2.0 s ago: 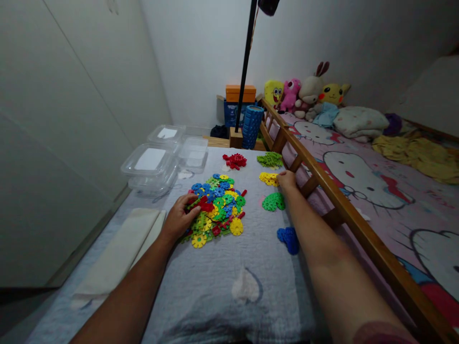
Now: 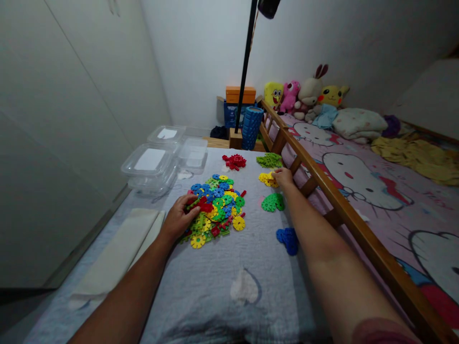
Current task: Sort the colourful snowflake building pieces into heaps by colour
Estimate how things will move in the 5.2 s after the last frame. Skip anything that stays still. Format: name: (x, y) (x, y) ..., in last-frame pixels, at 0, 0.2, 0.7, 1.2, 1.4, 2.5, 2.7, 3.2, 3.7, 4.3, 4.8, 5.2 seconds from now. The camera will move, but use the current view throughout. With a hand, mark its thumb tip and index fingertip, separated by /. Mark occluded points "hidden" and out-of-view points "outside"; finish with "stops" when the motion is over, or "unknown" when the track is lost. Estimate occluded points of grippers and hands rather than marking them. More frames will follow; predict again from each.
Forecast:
yellow snowflake piece: (239, 224) (239, 224) (239, 224) (240, 222) (241, 221) (273, 177) (273, 178) hidden hidden hidden hidden hidden
yellow snowflake piece: hidden hidden hidden hidden hidden (241, 222) (241, 222) (241, 222) (243, 220) (274, 174) (275, 179) hidden
right hand: (272, 176)/(274, 174) (274, 177)/(275, 175) (250, 207)/(249, 205) (241, 224)/(239, 220) (244, 222)/(242, 218) (273, 179)/(276, 178) (276, 178)/(278, 177) (255, 209)/(254, 210) (244, 223)/(245, 221) (271, 177)/(272, 176) unknown

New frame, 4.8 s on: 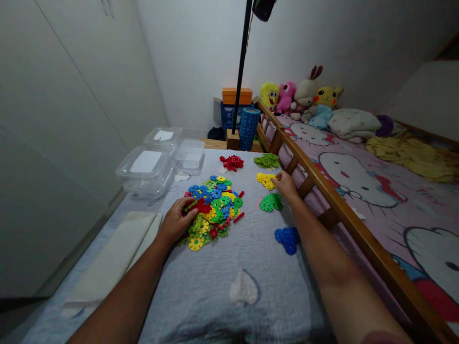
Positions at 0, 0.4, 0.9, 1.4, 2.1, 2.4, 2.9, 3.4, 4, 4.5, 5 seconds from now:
long red stick piece: (239, 217) (239, 217) (239, 217) (238, 220) (242, 175) (236, 167) hidden hidden hidden hidden hidden
short red peg piece: (241, 194) (241, 194) (241, 194) (241, 194) (241, 194) (241, 194) (241, 194) (239, 194) (238, 167) (234, 165) hidden
left hand: (198, 210)/(196, 202) (198, 210)/(196, 202) (198, 209)/(196, 201) (198, 209)/(197, 201) (198, 205)/(198, 199) (193, 201)/(193, 196) (194, 201)/(194, 196) (191, 199)/(191, 195) stops

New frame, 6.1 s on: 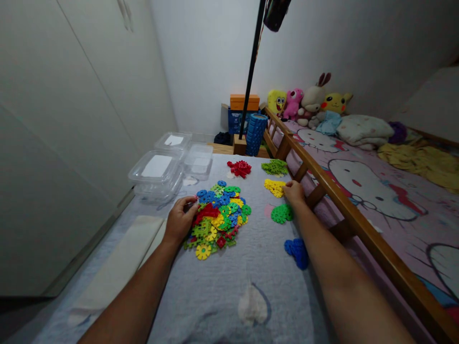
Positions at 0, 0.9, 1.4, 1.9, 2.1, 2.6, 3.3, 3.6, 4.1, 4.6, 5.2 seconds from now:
green snowflake piece: hidden hidden (239, 194) (248, 197) (275, 201) (286, 207) hidden hidden hidden hidden hidden
blue snowflake piece: hidden hidden hidden hidden hidden hidden (243, 207) (244, 209) (253, 213) (292, 228) (300, 244)
left hand: (198, 205)/(197, 201) (207, 201)/(201, 193) stops
right hand: (285, 188)/(286, 187) (241, 199)/(235, 187) (241, 200)/(237, 195) (252, 197)/(249, 198) (277, 199)/(275, 198) (290, 208)/(287, 205) (244, 207)/(238, 200) (246, 209)/(244, 203) (252, 208)/(251, 203) (293, 225)/(288, 225) (305, 237)/(300, 233)

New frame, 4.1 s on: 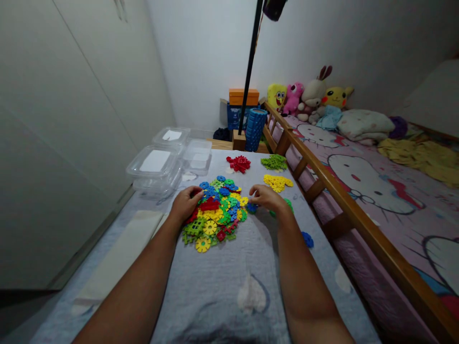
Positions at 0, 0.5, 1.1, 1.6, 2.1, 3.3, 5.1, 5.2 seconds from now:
blue snowflake piece: (252, 207) (291, 221) (299, 236) hidden hidden hidden hidden hidden
green snowflake piece: hidden (252, 209) (252, 209) (252, 208) (254, 211) (277, 208) hidden hidden
yellow snowflake piece: (244, 202) (244, 202) (244, 202) (244, 202) (244, 202) (244, 202) (288, 185) (288, 185)
right hand: (251, 202)/(250, 197) (292, 218)/(287, 218) (303, 230)/(299, 227) (251, 212)/(248, 202) (256, 214)/(251, 209) (274, 207)/(268, 205) (291, 187)/(288, 188) (292, 188)/(289, 188)

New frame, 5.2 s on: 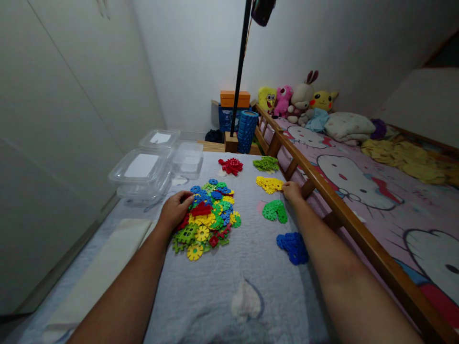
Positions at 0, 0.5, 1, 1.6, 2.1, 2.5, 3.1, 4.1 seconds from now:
blue snowflake piece: (225, 190) (225, 190) (223, 191) (233, 198) (283, 208) (294, 241) hidden hidden
left hand: (195, 198)/(194, 198) (194, 196)/(193, 196) (194, 196)/(194, 196) (194, 197)/(194, 197) (190, 202)/(194, 196) (192, 203)/(195, 195) (201, 243)/(196, 202) (209, 231)/(204, 208)
right hand: (284, 189)/(281, 189) (249, 184)/(245, 185) (223, 190)/(227, 190) (231, 194)/(238, 196) (284, 206)/(285, 206) (296, 241)/(296, 239) (262, 229)/(260, 227) (249, 211)/(252, 211)

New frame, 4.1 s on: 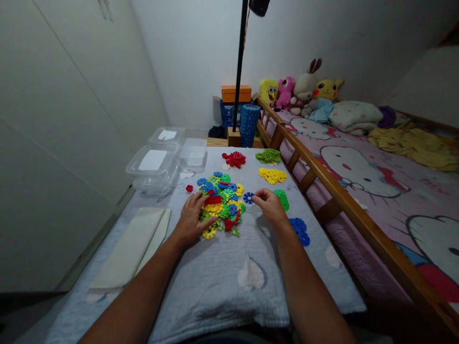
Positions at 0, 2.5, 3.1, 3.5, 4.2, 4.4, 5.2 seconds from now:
red building piece: (214, 200) (247, 160) (245, 160) (245, 160) hidden hidden hidden
blue snowflake piece: hidden (231, 185) (231, 185) (231, 185) (246, 184) (271, 194) (291, 223)
left hand: (215, 217)/(210, 198) (198, 197)/(198, 193) stops
right hand: (252, 198)/(255, 199) (247, 162)/(248, 162) unknown

